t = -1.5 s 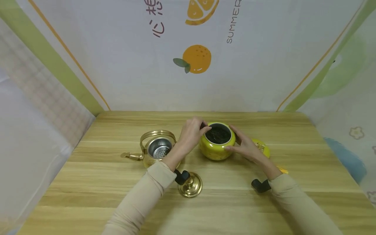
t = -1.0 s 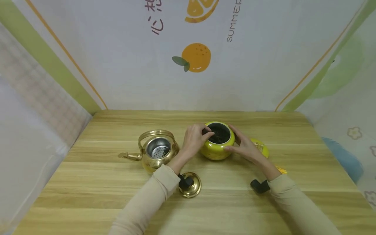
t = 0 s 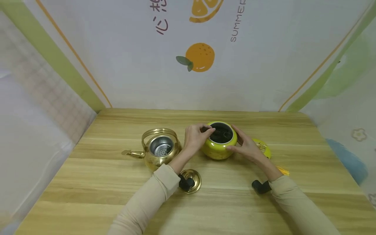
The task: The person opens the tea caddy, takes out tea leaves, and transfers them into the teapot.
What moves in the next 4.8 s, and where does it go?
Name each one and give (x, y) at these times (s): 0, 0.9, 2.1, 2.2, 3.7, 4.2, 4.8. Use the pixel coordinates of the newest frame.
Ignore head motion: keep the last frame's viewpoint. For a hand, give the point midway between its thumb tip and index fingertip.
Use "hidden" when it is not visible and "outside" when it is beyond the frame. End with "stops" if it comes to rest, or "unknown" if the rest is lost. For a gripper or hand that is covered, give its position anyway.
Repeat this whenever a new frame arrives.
dark tea scoop: (210, 130) (206, 130) (187, 142) (179, 143) (140, 151) (144, 150) (146, 149)
left hand: (211, 129) (203, 130) (175, 141) (166, 144) (128, 151) (133, 148) (136, 145)
right hand: (226, 136) (227, 136) (229, 135) (223, 135) (168, 147) stops

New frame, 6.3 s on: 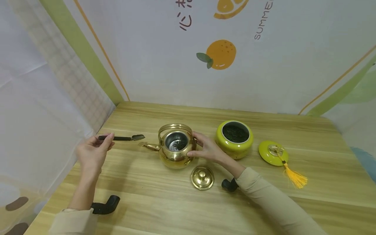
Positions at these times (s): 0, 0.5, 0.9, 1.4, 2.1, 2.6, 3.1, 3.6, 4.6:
dark tea scoop: (122, 138) (128, 148) (135, 157) (135, 161) (140, 154) (135, 164) stops
gold teapot lid: (202, 178) (202, 178) (202, 178) (202, 178) (202, 178) (202, 178) (203, 178) (203, 178) (174, 146)
left hand: (110, 135) (119, 147) (126, 165) (128, 170) (140, 160) (187, 173) (199, 175) (201, 176) (168, 143)

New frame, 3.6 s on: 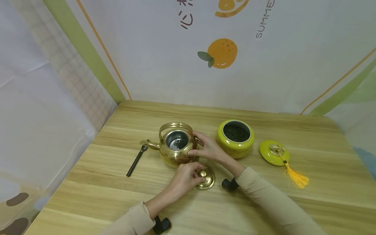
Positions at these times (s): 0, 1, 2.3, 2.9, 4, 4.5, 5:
gold teapot lid: (204, 177) (175, 145) (178, 139) stops
left hand: (202, 175) (169, 142) (173, 135) (173, 136) (201, 141) (218, 137) (221, 135)
right hand: (186, 142) (185, 142) (184, 143) (185, 143) (228, 146) (274, 136) (277, 146)

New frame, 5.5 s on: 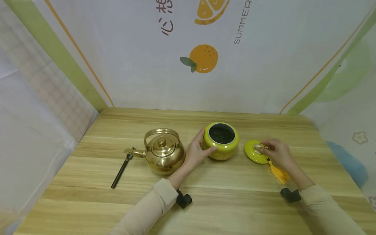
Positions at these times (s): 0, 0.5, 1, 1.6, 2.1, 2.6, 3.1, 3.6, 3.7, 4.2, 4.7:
yellow caddy lid with tassel: (257, 151) (257, 147) (242, 128) (221, 129) (220, 132) stops
right hand: (259, 148) (260, 144) (246, 126) (223, 126) (222, 128) stops

